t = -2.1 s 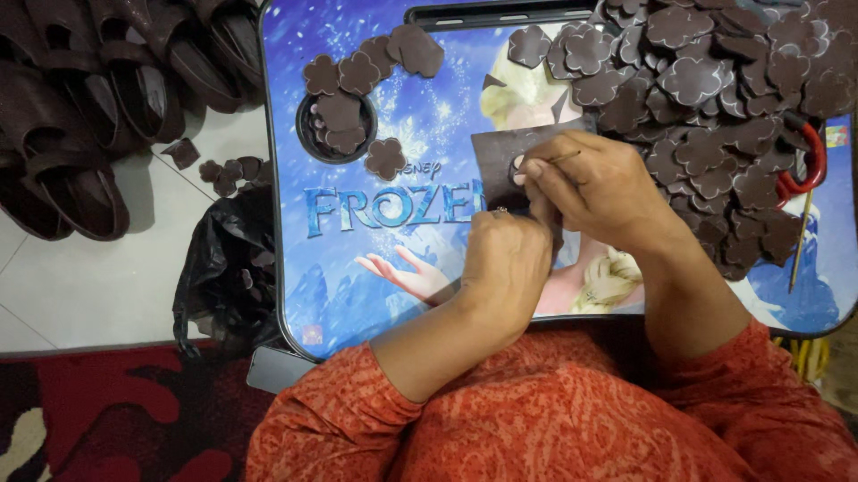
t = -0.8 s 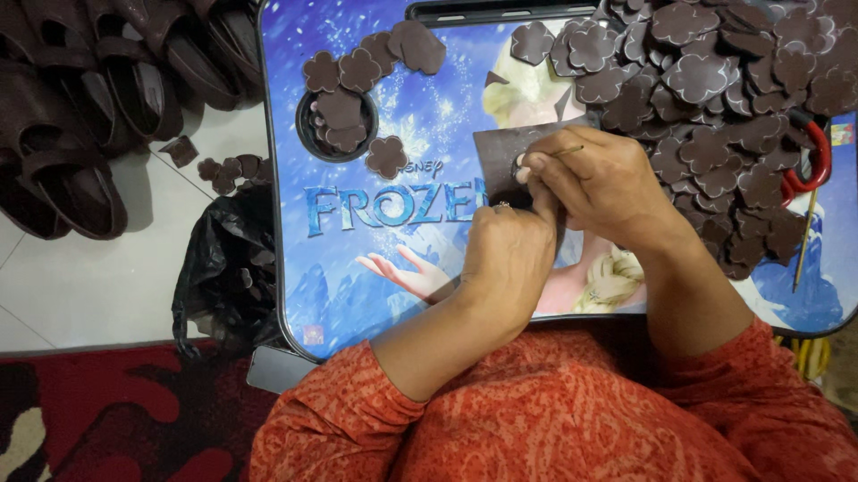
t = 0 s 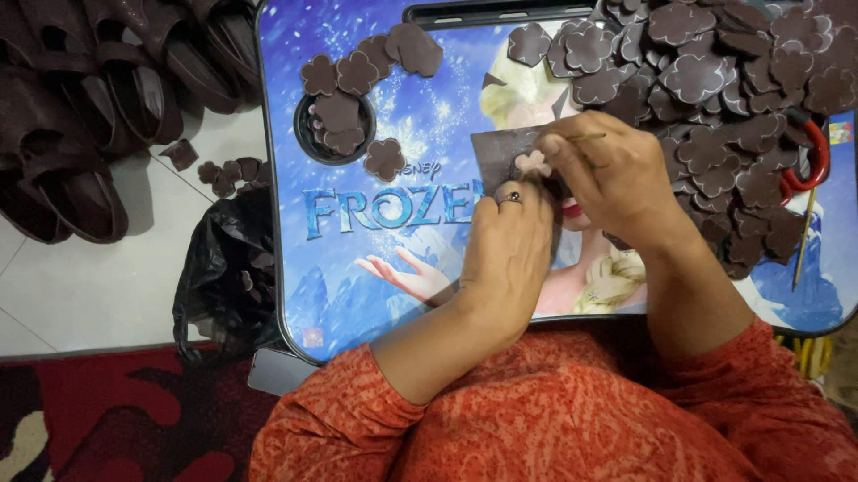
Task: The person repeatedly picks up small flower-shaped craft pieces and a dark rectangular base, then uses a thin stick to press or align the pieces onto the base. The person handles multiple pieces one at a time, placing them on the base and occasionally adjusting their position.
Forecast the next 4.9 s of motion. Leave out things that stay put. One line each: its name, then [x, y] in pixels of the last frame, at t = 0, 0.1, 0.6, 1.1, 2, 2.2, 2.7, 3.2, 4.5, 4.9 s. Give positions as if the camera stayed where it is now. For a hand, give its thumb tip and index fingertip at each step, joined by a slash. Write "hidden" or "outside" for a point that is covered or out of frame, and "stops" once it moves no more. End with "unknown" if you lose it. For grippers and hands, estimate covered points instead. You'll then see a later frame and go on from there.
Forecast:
thin yellow stick: [579, 138] [579, 137] [576, 138] [577, 140] [589, 138] [606, 135] [609, 143] [614, 150] [601, 162] [594, 167]
small pink flower template: [532, 163] [530, 162] [531, 161] [531, 163] [541, 160] [542, 162] [546, 164] [555, 171] stops
left hand: [528, 232]/[528, 193] [528, 233]/[528, 202] [533, 219]/[531, 178] [533, 220]/[535, 178] [530, 213]/[537, 182] [527, 216]/[536, 189] [545, 223]/[543, 194] [545, 198]/[547, 186] [542, 186]/[549, 178] [541, 179]/[551, 172]
right hand: [546, 138]/[547, 137] [548, 139]/[549, 138] [547, 143]/[550, 137] [550, 146]/[552, 141] [564, 145]/[570, 142] [573, 137]/[579, 146] [579, 152]/[582, 152] [584, 158]/[591, 157] [572, 176]/[580, 173] [568, 177]/[573, 176]

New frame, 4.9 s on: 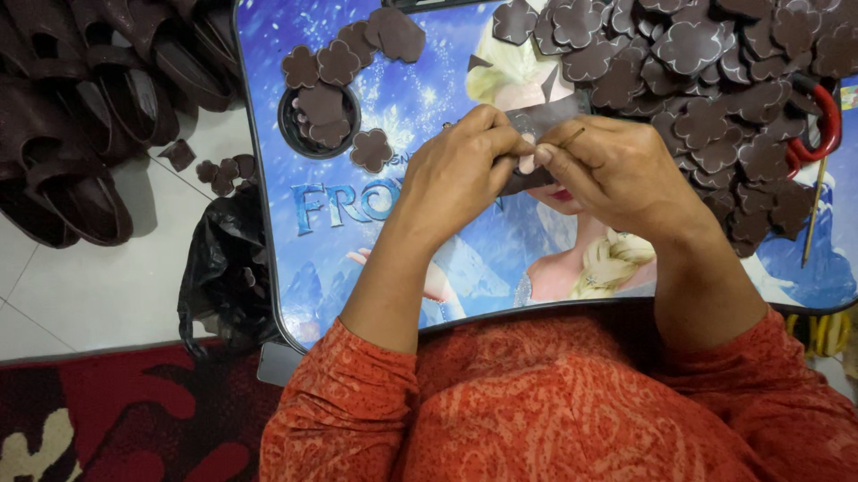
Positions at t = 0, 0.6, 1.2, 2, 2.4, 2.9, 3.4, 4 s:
thin yellow stick: [567, 141] [550, 151] [549, 149] [563, 136] [572, 131] [571, 128] [581, 119] [638, 100]
left hand: [514, 157]/[525, 149] [512, 155]/[512, 150] [506, 156]/[510, 148] [520, 163]/[519, 146] [518, 163]/[517, 148] [518, 160]/[520, 145] [525, 156]/[520, 148] [526, 144]/[516, 123]
right hand: [541, 152]/[547, 152] [520, 167]/[527, 155] [523, 172]/[526, 156] [540, 147]/[547, 146] [540, 146]/[551, 145] [545, 142]/[550, 139] [551, 129]/[560, 126] [623, 104]/[592, 118]

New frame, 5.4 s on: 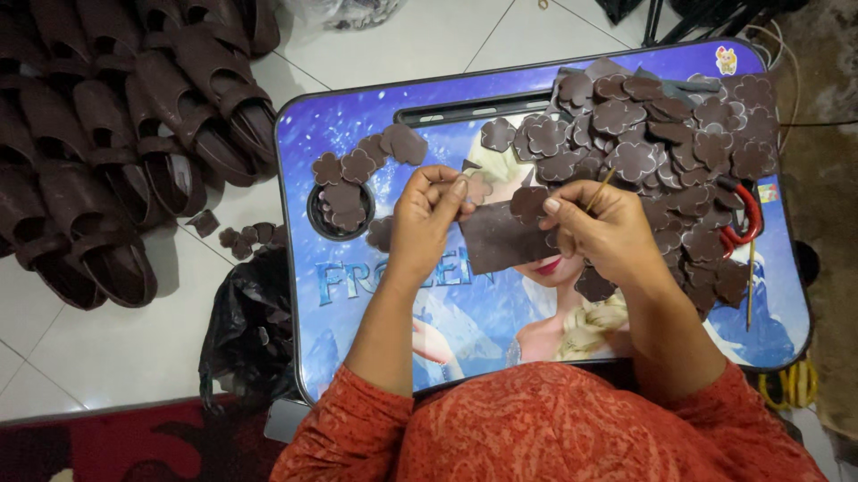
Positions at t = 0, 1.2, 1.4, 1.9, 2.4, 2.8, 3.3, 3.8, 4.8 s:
thin yellow stick: [597, 193] [552, 214] [547, 230] [600, 220] [564, 206] [537, 196] [504, 184] [502, 185] [511, 211]
small pink flower template: [475, 189] [497, 227] [492, 238] [532, 215] [498, 196] [470, 195] [459, 191] stops
brown leather flower piece: [381, 234] [381, 234] [389, 208] [469, 218] [482, 217] stops
left hand: [460, 186]/[457, 179] [384, 208]/[354, 193] [372, 200]/[358, 196] [469, 187]/[458, 186] [470, 219]/[452, 187] [455, 218]/[442, 184] [443, 211]/[438, 184] [444, 204]/[438, 183] [452, 203]/[443, 184]
right hand: [552, 205]/[549, 209] [511, 223]/[501, 221] [509, 237]/[497, 235] [548, 214]/[537, 208] [511, 193]/[508, 186] [481, 191]/[482, 184] [467, 191]/[469, 172] [466, 188]/[467, 169] [476, 206]/[478, 179]

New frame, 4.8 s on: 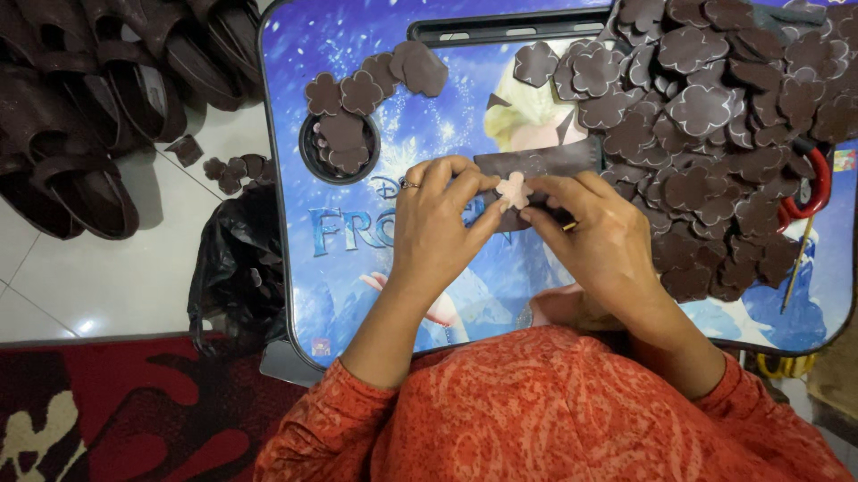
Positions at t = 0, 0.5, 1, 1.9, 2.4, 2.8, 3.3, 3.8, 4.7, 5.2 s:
thin yellow stick: [571, 225] [570, 223] [566, 227] [633, 229] [516, 194] [504, 205] [505, 209] [501, 198] [517, 186] [527, 184]
small pink flower template: [513, 190] [513, 189] [510, 192] [504, 195] [481, 194] [481, 197] [484, 194] [480, 198] [480, 193] [482, 188]
brown leather flower piece: [513, 193] [513, 192] [510, 194] [504, 195] [477, 195] stops
left hand: [500, 206]/[492, 183] [499, 205]/[491, 182] [496, 206]/[490, 183] [490, 241]/[506, 197] [480, 247]/[483, 219] [478, 254]/[478, 237] [479, 255]/[478, 242] [478, 253]/[478, 251] [475, 251]/[477, 244] [479, 244]/[481, 211]
right hand: [529, 212]/[536, 182] [527, 209]/[536, 182] [523, 213]/[531, 184] [588, 181]/[564, 196] [482, 203]/[479, 185] [477, 206]/[472, 190] [478, 209]/[476, 197] [477, 201]/[474, 187] [487, 185]/[487, 173] [497, 181]/[495, 171]

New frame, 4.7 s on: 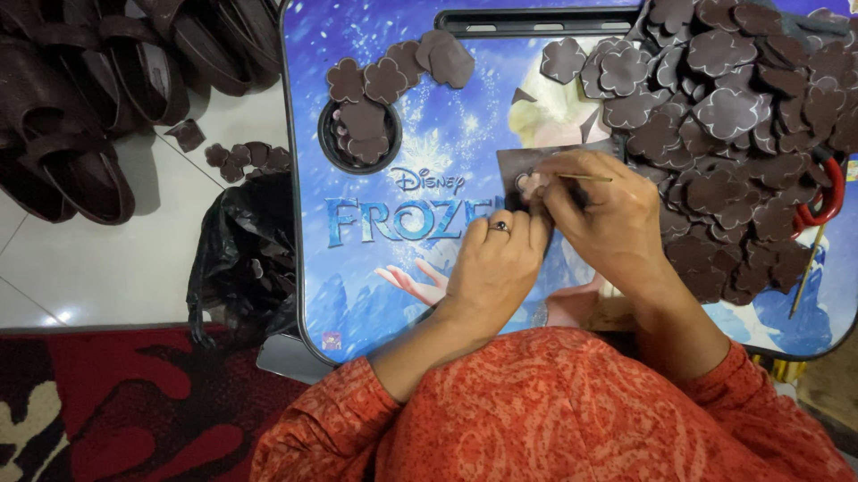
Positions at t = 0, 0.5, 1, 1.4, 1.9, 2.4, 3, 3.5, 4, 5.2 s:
thin yellow stick: [581, 177] [591, 176] [600, 189] [612, 191] [606, 199] [615, 200] [609, 209] [604, 211] [597, 218] [590, 216]
small pink flower template: [532, 185] [536, 180] [542, 181] [549, 180] [551, 182] stops
brown leather flower piece: [528, 185] [533, 182] [544, 184] [556, 183] [560, 185] [572, 189] [574, 193] [575, 190] [573, 192] [572, 185]
left hand: [523, 243]/[526, 236] [530, 236]/[534, 203] [531, 236]/[539, 199] [531, 234]/[549, 188] [531, 236]/[545, 200] [535, 223]/[554, 189] [534, 217]/[555, 191] [534, 215]/[556, 190] [533, 213]/[551, 192] [525, 196]/[552, 186]
right hand: [548, 175]/[551, 162] [558, 172]/[559, 161] [566, 187]/[569, 172] [581, 189]/[584, 174] [576, 200]/[574, 186] [585, 202]/[584, 188] [581, 212]/[577, 200] [572, 210]/[572, 201] [565, 215]/[569, 203] [560, 213]/[562, 202]

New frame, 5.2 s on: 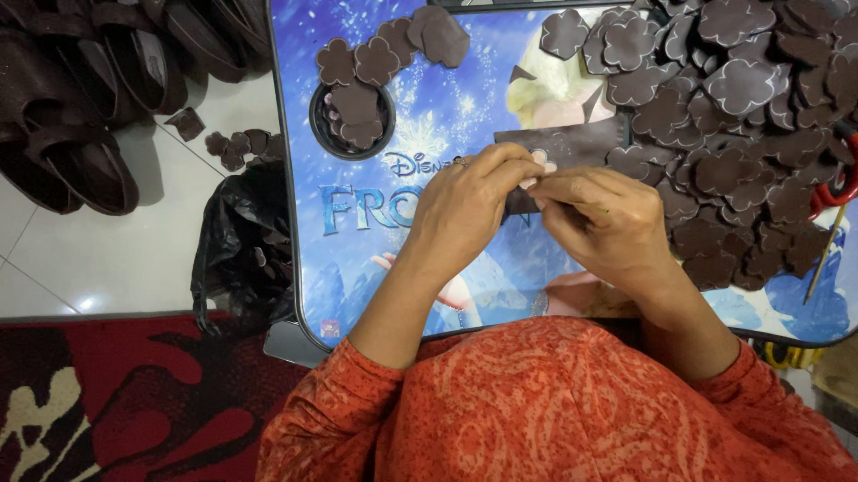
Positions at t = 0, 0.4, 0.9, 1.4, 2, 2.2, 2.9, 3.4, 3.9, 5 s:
thin yellow stick: [574, 202] [656, 170] [601, 164] [587, 152] [578, 169] [574, 174] [563, 195] [549, 192] [533, 176] [529, 174]
small pink flower template: [539, 167] [537, 169] [526, 152] [510, 160] [521, 177] [522, 175] hidden hidden hidden hidden
brown leather flower piece: [538, 170] [560, 162] [560, 162] [593, 158] [766, 140] outside hidden hidden hidden hidden
left hand: [507, 182]/[535, 170] [517, 175]/[536, 154] [506, 151]/[501, 143] [526, 169]/[516, 125] [524, 171]/[527, 149] [512, 169]/[522, 139] [455, 164]/[449, 129] [222, 236]/[212, 220] [241, 210]/[208, 198] [179, 251]/[186, 234]
right hand: [543, 199]/[543, 187] [635, 164]/[601, 164] [597, 170]/[600, 161] [567, 176]/[592, 141] [708, 162]/[728, 142] outside [550, 188]/[561, 173] [537, 187]/[548, 174] [529, 170]/[534, 154] [522, 167]/[529, 153]

